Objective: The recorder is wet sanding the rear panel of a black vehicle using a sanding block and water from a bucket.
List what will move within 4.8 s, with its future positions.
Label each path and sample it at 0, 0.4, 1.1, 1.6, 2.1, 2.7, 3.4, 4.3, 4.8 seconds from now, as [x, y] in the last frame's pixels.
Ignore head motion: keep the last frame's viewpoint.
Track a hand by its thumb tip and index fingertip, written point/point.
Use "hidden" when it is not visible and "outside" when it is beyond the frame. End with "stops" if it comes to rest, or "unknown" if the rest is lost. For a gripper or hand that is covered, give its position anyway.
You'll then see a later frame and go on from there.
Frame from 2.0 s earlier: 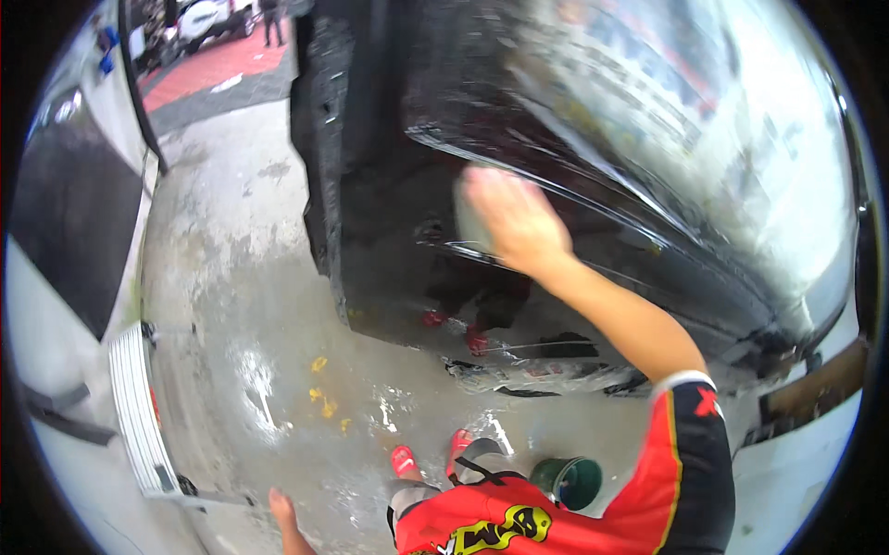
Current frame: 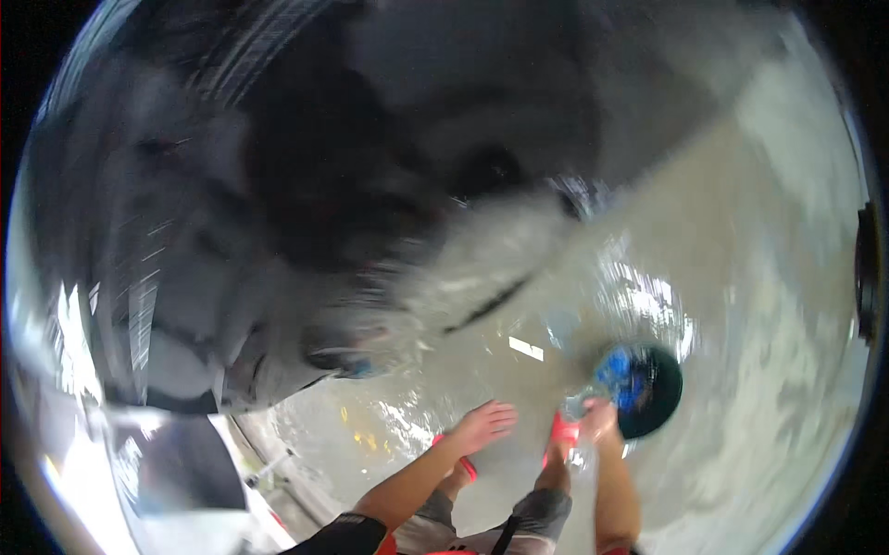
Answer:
grey sanding block with sandpaper: [581, 404] [79, 190] [112, 161] [175, 7] outside hidden hidden outside [166, 16]
left hand: [492, 400]/[509, 403] [129, 316]/[149, 313] [108, 386]/[104, 370] [141, 290]/[122, 252] [139, 274]/[117, 234] [143, 278]/[122, 241] [140, 267]/[121, 229] [141, 272]/[122, 236] [139, 275]/[118, 237]
right hand: [589, 396]/[583, 391] [81, 221]/[94, 172] [110, 179]/[115, 129] outside unknown

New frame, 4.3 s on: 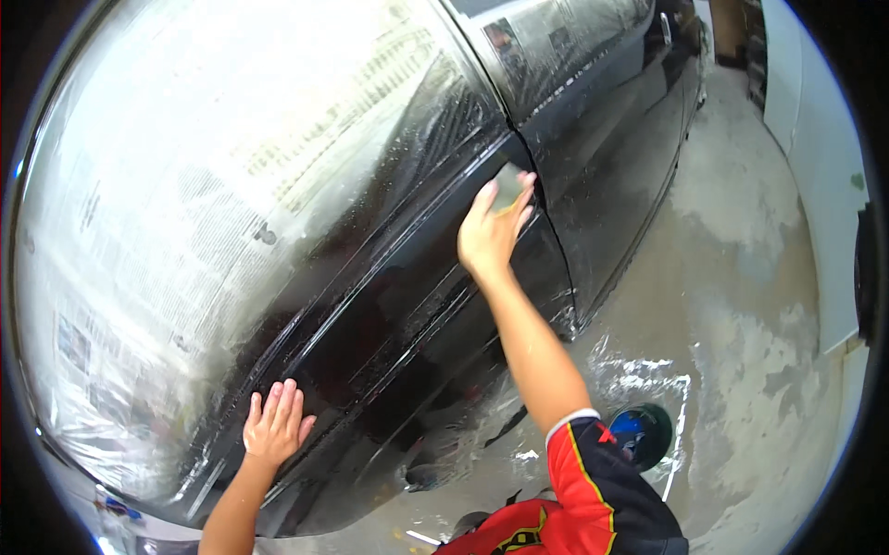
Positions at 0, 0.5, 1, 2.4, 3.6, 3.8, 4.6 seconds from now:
grey sanding block with sandpaper: [508, 189] [412, 267] [357, 444] [459, 516] [230, 458] [207, 499] [174, 504]
left hand: [309, 414]/[296, 387] [307, 415]/[292, 387] [333, 509]/[330, 487] [456, 509]/[453, 510] [220, 444]/[226, 468] [202, 488]/[204, 503] [179, 499]/[163, 502]
right hand: [488, 183]/[528, 172] [407, 251]/[456, 224] [357, 451]/[356, 459] [568, 456]/[561, 459] [432, 189]/[441, 138] [417, 207]/[431, 170] [363, 259]/[388, 227]

